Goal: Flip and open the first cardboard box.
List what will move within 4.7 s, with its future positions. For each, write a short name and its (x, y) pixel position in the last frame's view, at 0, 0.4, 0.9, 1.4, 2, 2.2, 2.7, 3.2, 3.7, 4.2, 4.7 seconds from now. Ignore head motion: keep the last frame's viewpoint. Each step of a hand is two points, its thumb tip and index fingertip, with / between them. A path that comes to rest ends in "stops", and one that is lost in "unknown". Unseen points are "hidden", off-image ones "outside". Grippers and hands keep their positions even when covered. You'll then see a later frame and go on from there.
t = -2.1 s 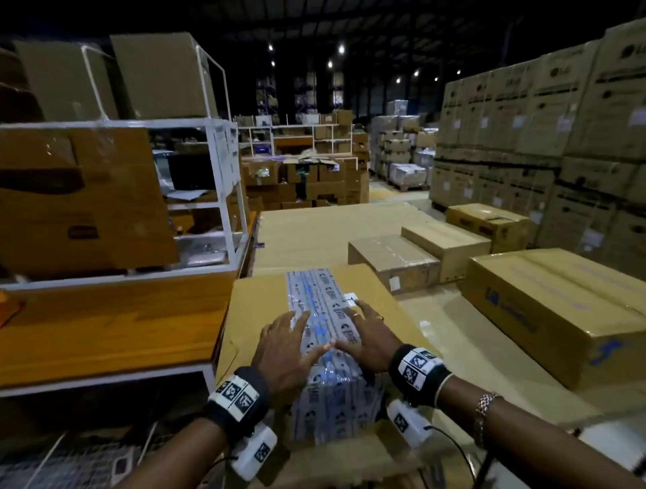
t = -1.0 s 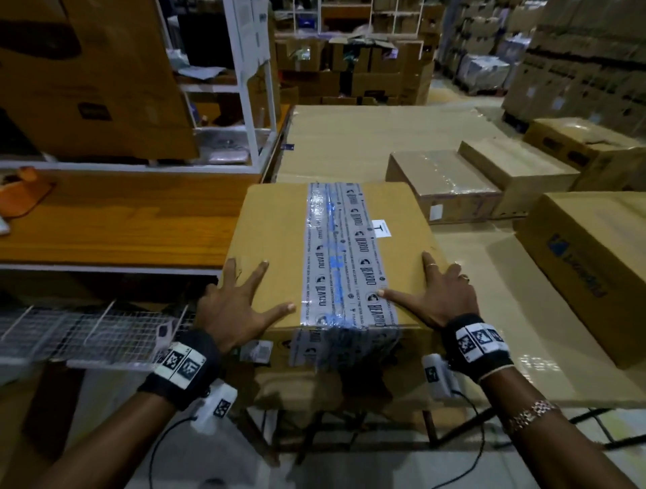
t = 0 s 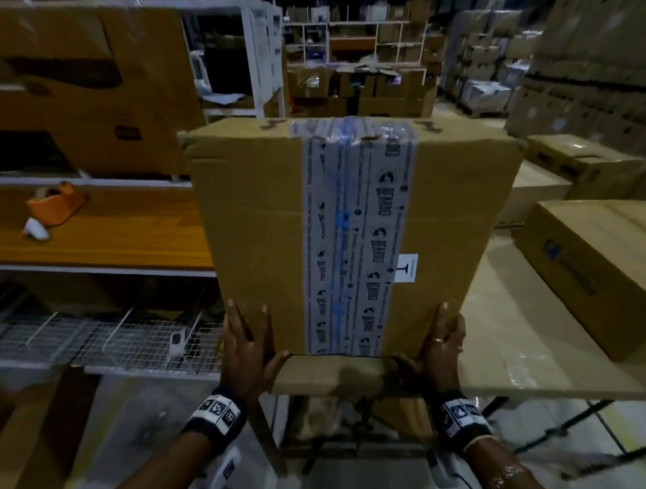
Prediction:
cardboard box with printed grey tape: (351, 237) (343, 247) (343, 247) (341, 254) (355, 291) (357, 282) (339, 306) (339, 297) (323, 305) (365, 291) (359, 278)
left hand: (292, 354)/(265, 308) (298, 339)/(282, 285) (255, 102)/(228, 71) (248, 152)/(223, 131) (226, 298)/(163, 182) (255, 361)/(186, 242) (265, 399)/(239, 321) (300, 322)/(272, 259) (361, 253)/(383, 211) (431, 262)/(450, 259) (437, 260)/(444, 258)
right hand: (386, 348)/(443, 301) (392, 310)/(446, 263) (423, 107)/(484, 77) (423, 150)/(479, 123) (470, 293)/(545, 192) (449, 359)/(543, 255) (404, 419)/(449, 342) (346, 366)/(353, 331) (393, 304)/(417, 261) (449, 298)/(478, 265) (453, 291)/(455, 282)

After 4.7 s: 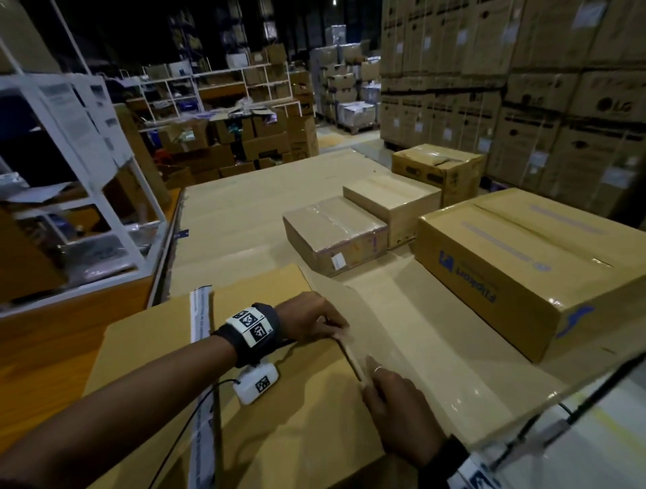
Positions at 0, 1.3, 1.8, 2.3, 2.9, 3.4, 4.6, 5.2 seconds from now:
cardboard box with printed grey tape: (252, 398) (241, 397) (213, 433) outside (173, 429) (189, 398) outside outside
left hand: (339, 332)/(347, 323) (252, 430)/(255, 380) outside outside outside outside/(28, 467) outside unknown
right hand: (361, 379)/(363, 358) (295, 420)/(267, 381) (223, 479)/(208, 450) outside outside/(58, 477) (85, 434)/(90, 415) (95, 428)/(96, 378) outside

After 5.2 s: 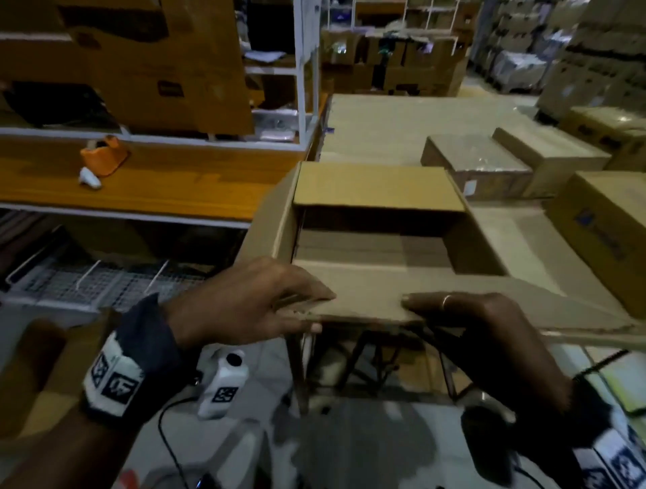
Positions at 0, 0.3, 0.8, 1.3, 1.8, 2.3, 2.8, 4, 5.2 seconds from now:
cardboard box with printed grey tape: (384, 252) (391, 272) (387, 258) (388, 263) (388, 263) (377, 241) (372, 220) (368, 235) (373, 260)
left hand: (321, 329)/(337, 291) (322, 394)/(338, 342) (355, 278)/(346, 274) (334, 274)/(324, 274) (346, 250)/(341, 237) (378, 214)/(358, 217) (366, 205)/(352, 179) (347, 170)/(347, 164) (335, 214)/(332, 200)
right hand: (414, 335)/(403, 306) (385, 400)/(381, 363) (376, 284)/(368, 273) (452, 282)/(446, 277) (457, 251)/(451, 236) (382, 212)/(384, 209) (374, 205)/(379, 176) (378, 166)/(379, 167) (439, 218)/(445, 194)

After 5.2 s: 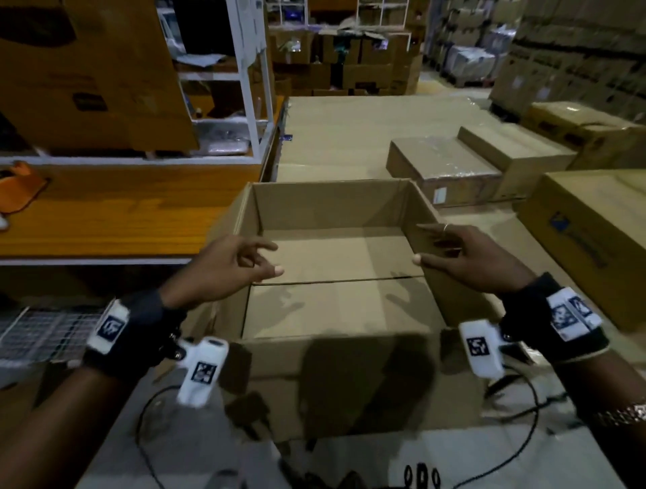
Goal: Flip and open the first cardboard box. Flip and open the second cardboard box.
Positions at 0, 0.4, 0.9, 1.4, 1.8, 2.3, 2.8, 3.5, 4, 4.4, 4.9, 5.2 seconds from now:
cardboard box with printed grey tape: (341, 297) (341, 297) (339, 286) (342, 279) stops
yellow-brown Flipkart box with blue logo: (596, 237) (596, 237) (596, 237) (596, 237) (596, 237) (596, 237) (610, 255) (587, 264) (577, 252) (590, 231) (533, 220) (559, 218)
left hand: (284, 269)/(281, 247) (272, 338)/(270, 324) (241, 348)/(235, 327) (404, 325)/(394, 294) (584, 325)/(570, 291) outside outside outside/(643, 225) outside outside (611, 333)/(589, 324) outside/(634, 277)
right hand: (414, 259)/(417, 225) (435, 339)/(436, 308) (468, 355)/(469, 323) (486, 328)/(493, 301) (585, 336)/(600, 315) outside outside outside outside outside outside outside

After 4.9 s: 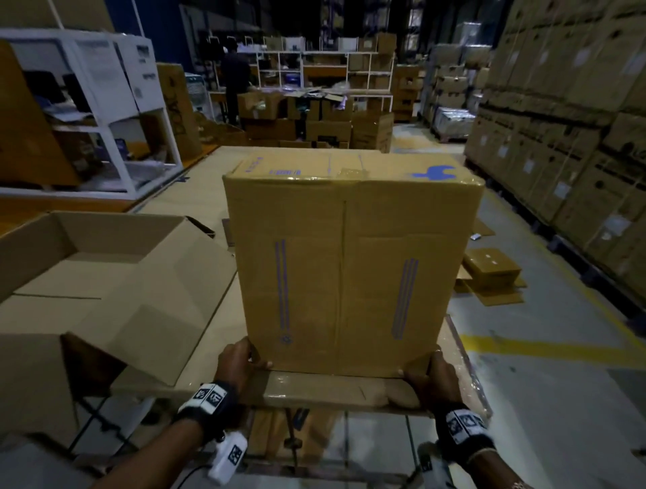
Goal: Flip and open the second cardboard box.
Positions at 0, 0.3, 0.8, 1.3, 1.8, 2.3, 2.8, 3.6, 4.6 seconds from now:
yellow-brown Flipkart box with blue logo: (348, 264) (347, 263) (338, 268) (345, 266) (327, 280) (328, 303) (316, 308) (328, 302) (356, 285)
left hand: (273, 367)/(257, 357) (272, 329)/(257, 311) (259, 158)/(232, 143) (258, 182)/(247, 158) (234, 318)/(230, 285) (235, 381)/(245, 368) (249, 338)/(260, 332) (390, 268)/(408, 254) (400, 259)/(413, 256)
right hand: (398, 375)/(426, 359) (404, 344)/(419, 336) (450, 173)/(458, 212) (445, 194)/(469, 203) (399, 334)/(433, 310) (395, 382)/(419, 367) (325, 366)/(316, 354) (403, 313)/(415, 280) (418, 276)/(422, 272)

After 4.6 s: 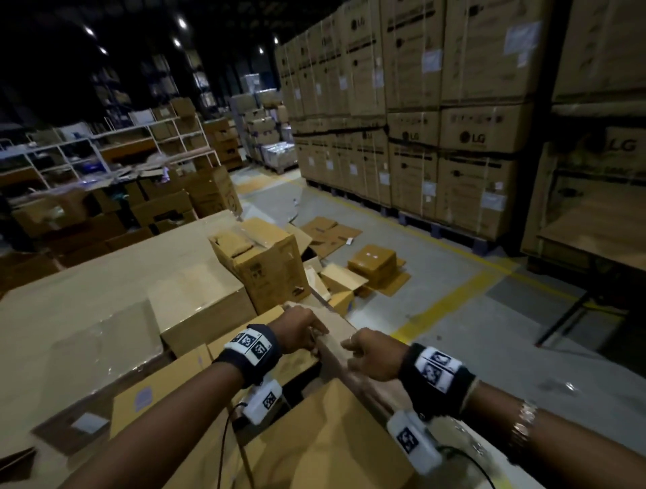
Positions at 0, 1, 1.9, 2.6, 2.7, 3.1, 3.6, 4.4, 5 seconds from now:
yellow-brown Flipkart box with blue logo: (283, 413) (254, 478) (156, 478) (192, 460) (193, 457) (190, 463) outside outside outside
left hand: (314, 344)/(325, 330) (218, 483)/(207, 434) outside outside outside outside outside outside outside
right hand: (345, 360)/(345, 348) (265, 429)/(261, 433) outside outside outside (121, 481)/(115, 478) outside/(204, 481) outside outside

